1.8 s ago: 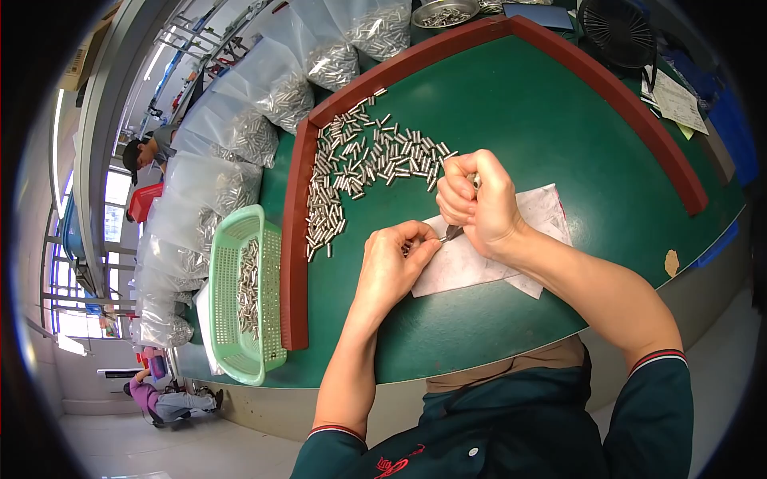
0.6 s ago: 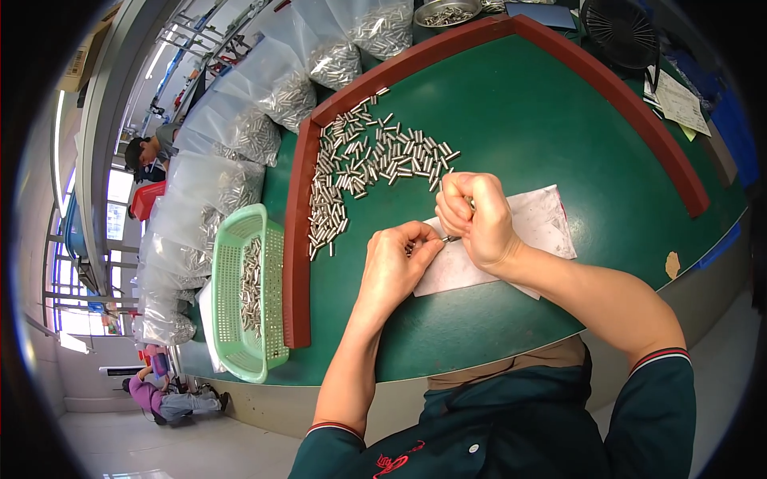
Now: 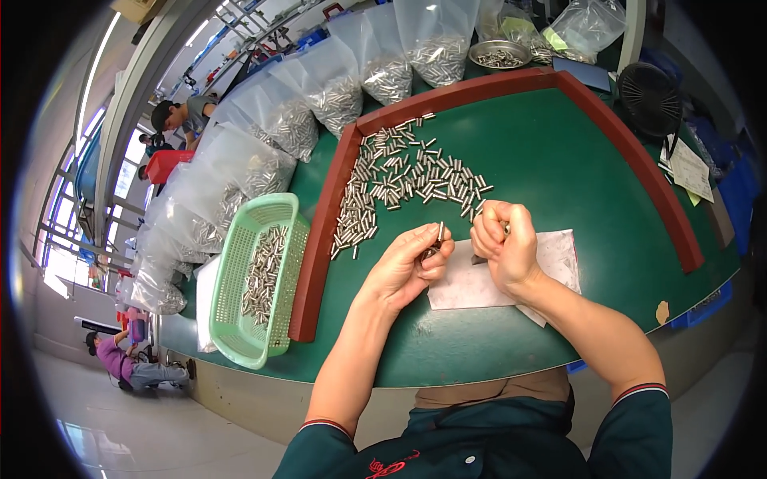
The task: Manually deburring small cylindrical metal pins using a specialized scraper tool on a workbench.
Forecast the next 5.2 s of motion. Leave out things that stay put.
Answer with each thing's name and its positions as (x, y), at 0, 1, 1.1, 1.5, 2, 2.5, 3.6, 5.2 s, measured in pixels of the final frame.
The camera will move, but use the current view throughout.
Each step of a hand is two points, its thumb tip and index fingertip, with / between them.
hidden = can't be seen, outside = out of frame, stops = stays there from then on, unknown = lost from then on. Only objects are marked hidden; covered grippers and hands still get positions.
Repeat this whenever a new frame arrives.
left hand: (432, 227)/(442, 238) (352, 225)/(344, 227) (365, 229)/(355, 232) (385, 231)/(376, 230) (378, 232)/(364, 229) (386, 239)/(382, 235) (414, 221)/(411, 212) unknown
right hand: (493, 207)/(500, 238) (501, 198)/(508, 231) stops

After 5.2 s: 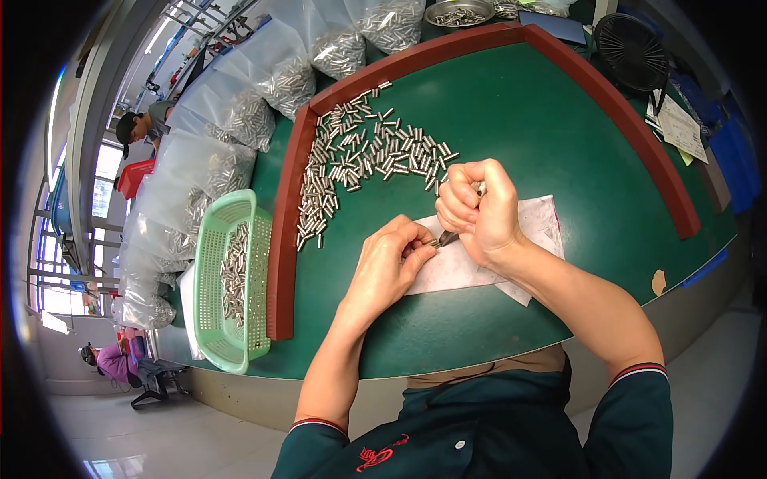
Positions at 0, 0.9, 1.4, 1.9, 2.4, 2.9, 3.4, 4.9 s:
small steel pins, second bunch: hidden (434, 244) (407, 214) (401, 210) hidden hidden hidden hidden
right hand: (465, 166)/(476, 202) (450, 182)/(464, 219) (462, 176)/(472, 209) unknown

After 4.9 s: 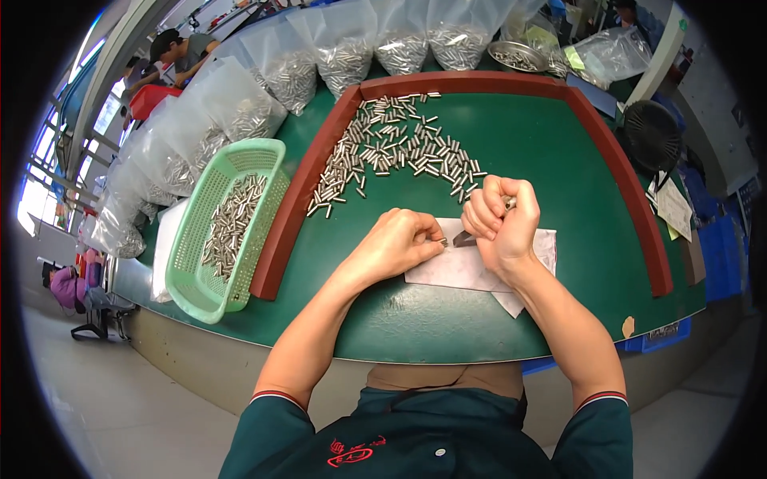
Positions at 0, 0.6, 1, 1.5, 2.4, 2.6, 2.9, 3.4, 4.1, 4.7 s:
small steel pins, third bunch: (443, 242) (444, 246) (443, 246) (442, 247) (424, 197) (426, 196) (420, 189) (425, 202) hidden hidden
right hand: (499, 181)/(500, 212) (493, 184)/(496, 215) (494, 183)/(496, 215) (483, 194)/(483, 229) (485, 193)/(489, 223) (486, 192)/(492, 221) (487, 191)/(491, 220) (491, 190)/(493, 218) stops

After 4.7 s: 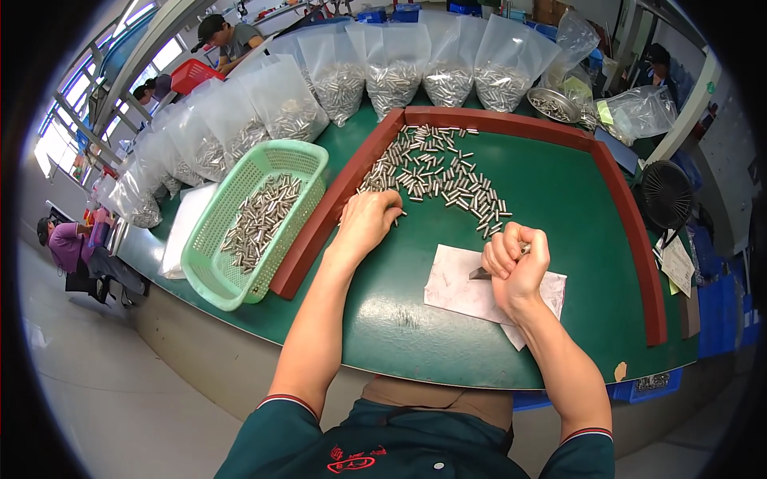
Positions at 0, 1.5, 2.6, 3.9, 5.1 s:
small steel pins, fourth bunch: hidden (431, 207) (466, 277) (468, 277) hidden
left hand: (394, 211)/(394, 206) (423, 204)/(435, 205) (460, 279)/(451, 275) (462, 278)/(453, 274) (426, 205)/(419, 199)

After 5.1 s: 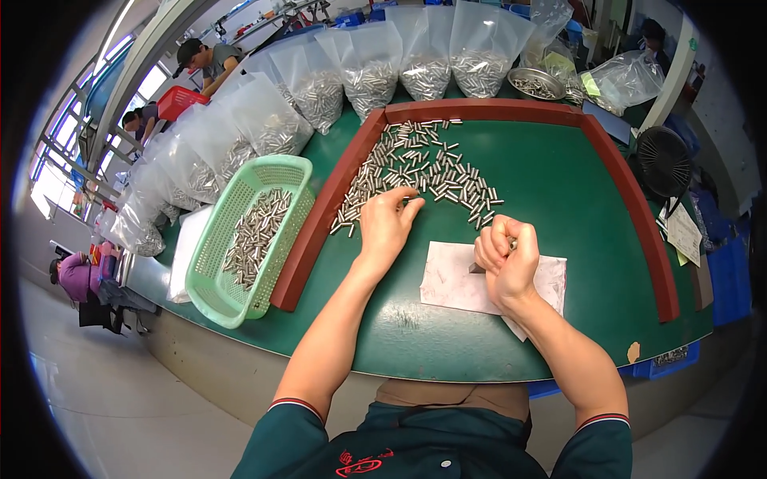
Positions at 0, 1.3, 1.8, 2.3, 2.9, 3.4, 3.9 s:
small steel pins, fifth bunch: hidden (434, 206) (433, 208) hidden hidden (418, 195) (421, 202)
left hand: (416, 203)/(409, 198) (429, 215)/(433, 210) (428, 209)/(440, 210) (371, 178)/(385, 204) (407, 205)/(396, 204) (414, 200)/(414, 199) (418, 202)/(424, 206)

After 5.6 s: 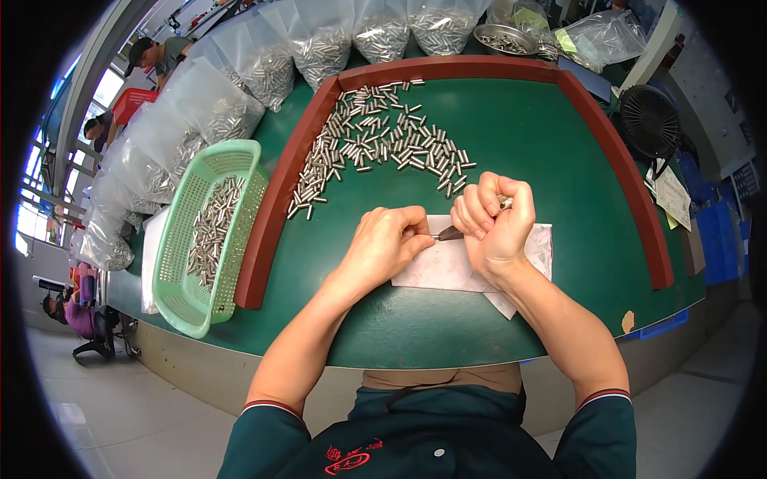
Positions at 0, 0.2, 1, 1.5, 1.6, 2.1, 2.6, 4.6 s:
small steel pins, fifth bunch: (433, 237) (432, 238) (412, 196) (415, 197) (414, 195) hidden hidden hidden
pile of loose steel pins: (372, 139) (372, 139) (372, 139) (372, 139) (372, 139) (372, 139) (367, 132) (352, 138)
left hand: (426, 241)/(415, 238) (424, 244)/(414, 239) (401, 196)/(404, 197) (403, 191)/(413, 195) (400, 187)/(413, 194) (190, 171)/(192, 163) (390, 167)/(386, 144) (418, 120)/(415, 115)

